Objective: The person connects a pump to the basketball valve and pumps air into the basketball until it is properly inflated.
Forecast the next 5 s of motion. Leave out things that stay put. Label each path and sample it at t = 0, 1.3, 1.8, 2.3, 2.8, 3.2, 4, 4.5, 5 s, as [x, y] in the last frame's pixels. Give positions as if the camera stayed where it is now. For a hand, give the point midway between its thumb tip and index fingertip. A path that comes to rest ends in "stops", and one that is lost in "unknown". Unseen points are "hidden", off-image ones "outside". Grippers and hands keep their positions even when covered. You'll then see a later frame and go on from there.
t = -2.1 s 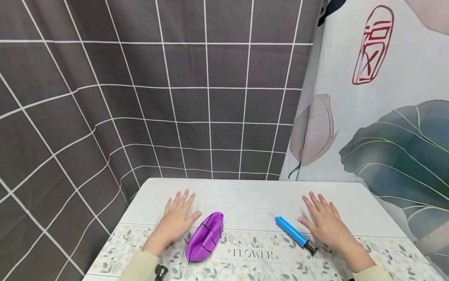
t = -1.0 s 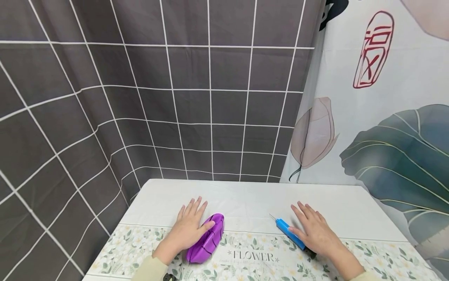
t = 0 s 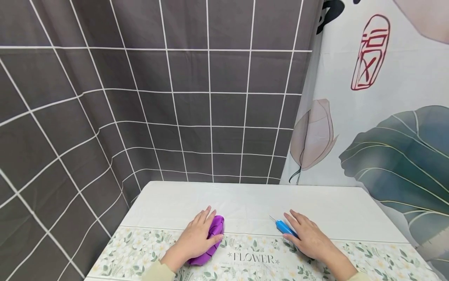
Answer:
deflated purple basketball: [209, 241] [211, 241] [210, 242] [212, 240] [218, 233] [221, 228] [223, 235] stops
blue hand pump with black plunger: [293, 237] [292, 235] [292, 233] [291, 230] [287, 228] [285, 224] [280, 221] stops
left hand: [221, 223] [221, 227] [217, 229] [228, 224] [229, 226] [231, 227] [234, 230] [238, 227] [238, 228]
right hand: [288, 225] [289, 233] [290, 230] [288, 227] [285, 225] [283, 221] [277, 221] stops

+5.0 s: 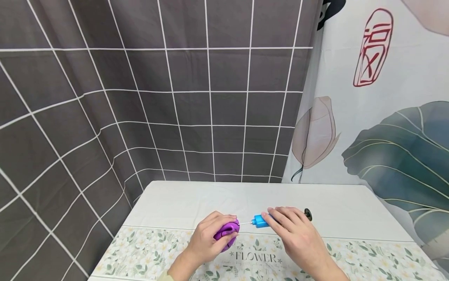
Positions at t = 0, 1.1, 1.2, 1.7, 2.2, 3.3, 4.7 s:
deflated purple basketball: [225, 234] [212, 231] [212, 231] [210, 229] [209, 229] [209, 230] [206, 233]
blue hand pump with black plunger: [279, 219] [274, 221] [274, 221] [272, 222] [271, 223] [268, 226] [258, 222]
right hand: [275, 219] [269, 222] [270, 222] [267, 223] [264, 224] [261, 227] [283, 212]

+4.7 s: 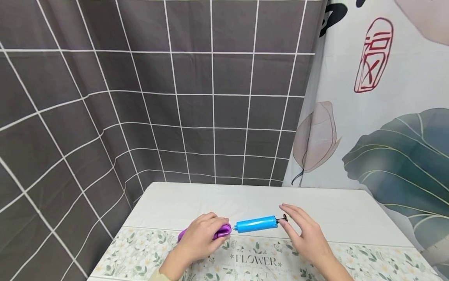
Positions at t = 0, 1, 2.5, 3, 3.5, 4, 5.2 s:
deflated purple basketball: [207, 234] [209, 242] [198, 240] stops
blue hand pump with black plunger: [260, 224] [254, 229] [243, 222] stops
left hand: [232, 231] [230, 235] [243, 224] [243, 225] [245, 226] [242, 222] [240, 222]
right hand: [284, 215] [276, 225] [295, 214] [278, 216] [276, 218] [293, 212] [296, 212]

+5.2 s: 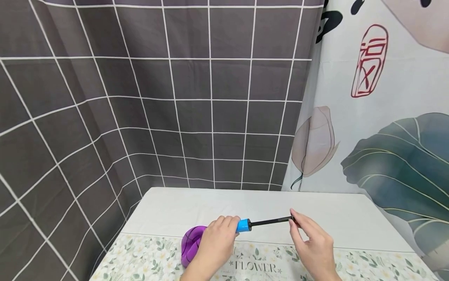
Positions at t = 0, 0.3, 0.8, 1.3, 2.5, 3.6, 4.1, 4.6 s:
right hand: [295, 217] [280, 222] [269, 228] [295, 218] [290, 218] [269, 227] [294, 218] [266, 229]

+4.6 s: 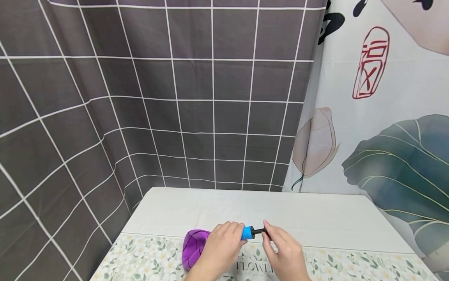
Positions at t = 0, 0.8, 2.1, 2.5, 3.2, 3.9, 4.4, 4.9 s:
right hand: [268, 229] [294, 218] [291, 221] [287, 221] [268, 229] [290, 220] [264, 233] [287, 225]

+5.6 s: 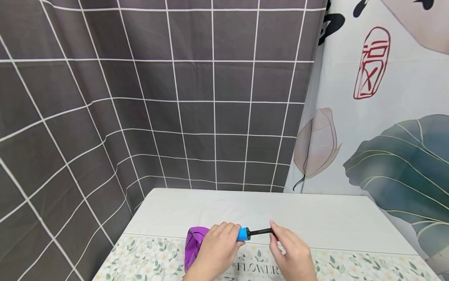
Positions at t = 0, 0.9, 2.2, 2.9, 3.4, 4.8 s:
right hand: [275, 229] [291, 224] [282, 228] [277, 227] [269, 235] [273, 233]

